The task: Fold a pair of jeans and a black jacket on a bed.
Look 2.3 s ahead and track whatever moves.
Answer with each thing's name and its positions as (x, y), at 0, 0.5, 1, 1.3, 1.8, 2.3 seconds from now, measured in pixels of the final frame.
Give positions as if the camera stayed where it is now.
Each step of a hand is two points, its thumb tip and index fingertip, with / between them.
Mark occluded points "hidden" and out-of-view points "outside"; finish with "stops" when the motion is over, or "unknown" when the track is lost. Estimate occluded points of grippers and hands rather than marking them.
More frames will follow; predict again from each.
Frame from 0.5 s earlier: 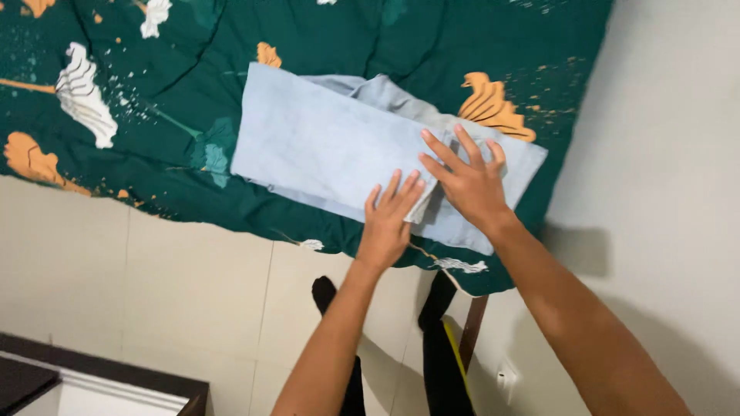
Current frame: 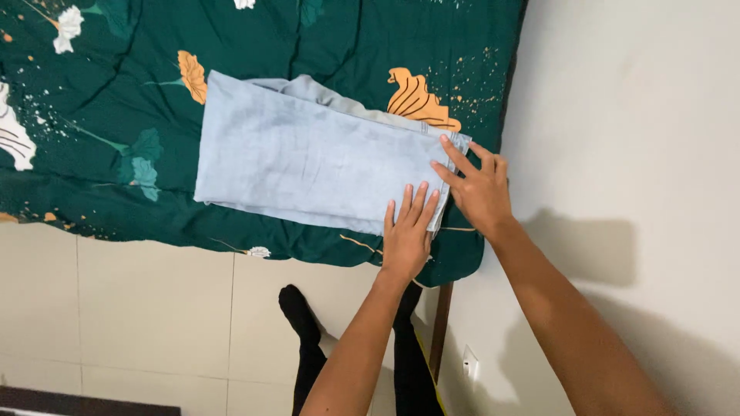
light blue jeans: (330, 156) (334, 149) (337, 140) (340, 140) (339, 152) (336, 144)
left hand: (426, 227)/(437, 190) (435, 225)/(444, 190) (401, 185)/(391, 152) (390, 180)/(386, 149) (388, 184)/(381, 154) (311, 205)/(298, 177)
right hand: (454, 181)/(433, 167) (464, 177)/(448, 164) (413, 172)/(428, 130) (412, 175)/(430, 136) (408, 177)/(423, 141) (378, 175)/(388, 134)

